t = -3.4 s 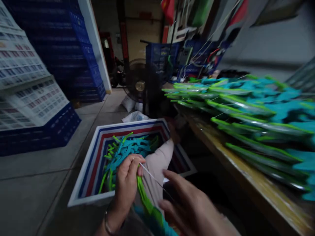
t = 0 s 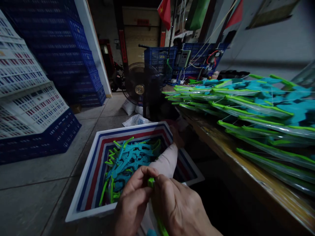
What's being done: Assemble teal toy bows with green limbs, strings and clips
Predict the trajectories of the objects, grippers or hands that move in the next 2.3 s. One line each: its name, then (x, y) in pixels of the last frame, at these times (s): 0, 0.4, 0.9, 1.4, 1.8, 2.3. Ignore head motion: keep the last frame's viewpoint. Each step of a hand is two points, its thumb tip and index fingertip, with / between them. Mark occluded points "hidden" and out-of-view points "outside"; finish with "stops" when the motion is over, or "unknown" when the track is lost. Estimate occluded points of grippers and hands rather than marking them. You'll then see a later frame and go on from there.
teal toy bow with green limbs: (158, 226) (161, 221) (173, 223) (181, 222) (183, 225) (178, 225)
white string: (160, 189) (167, 182) (174, 194) (179, 196) (182, 204) (181, 206)
left hand: (153, 187)/(154, 176) (163, 190)/(161, 195) (172, 193)/(172, 200) (179, 193)/(176, 204) (180, 194)/(177, 203) (179, 193)/(174, 200)
right hand: (162, 191)/(152, 180) (181, 165)/(179, 169) (176, 191)/(178, 195) (183, 198)/(185, 205) (193, 198)/(188, 211) (182, 192)/(184, 199)

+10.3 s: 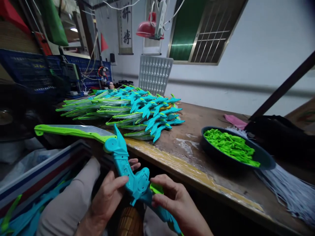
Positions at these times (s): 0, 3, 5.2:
teal toy bow with green limbs: (137, 185) (134, 212) hidden
small green clip: (156, 189) (146, 215) hidden
right hand: (152, 196)/(149, 184) (147, 212)/(147, 192) (222, 149)/(224, 147)

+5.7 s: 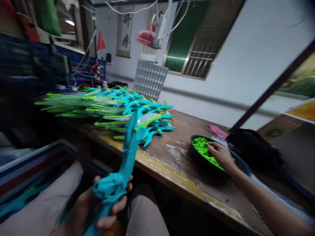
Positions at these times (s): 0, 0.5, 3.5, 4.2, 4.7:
teal toy bow with green limbs: (111, 189) (123, 202) outside outside (129, 230)
small green clip: hidden (131, 205) outside outside outside
left hand: (100, 174)/(127, 180) (120, 177)/(138, 222) outside/(134, 230) outside outside/(141, 222)
right hand: (201, 144)/(202, 146) (133, 199)/(126, 203) outside/(139, 225) outside/(146, 211) outside/(138, 231)

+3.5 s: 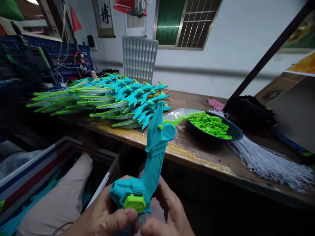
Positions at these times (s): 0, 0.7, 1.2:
small green clip: (134, 203) (132, 204) (135, 195)
left hand: (134, 207)/(137, 189) (138, 206)/(143, 192) (140, 202)/(141, 183)
right hand: (145, 228)/(137, 183) (142, 207)/(144, 175) (143, 202)/(137, 188)

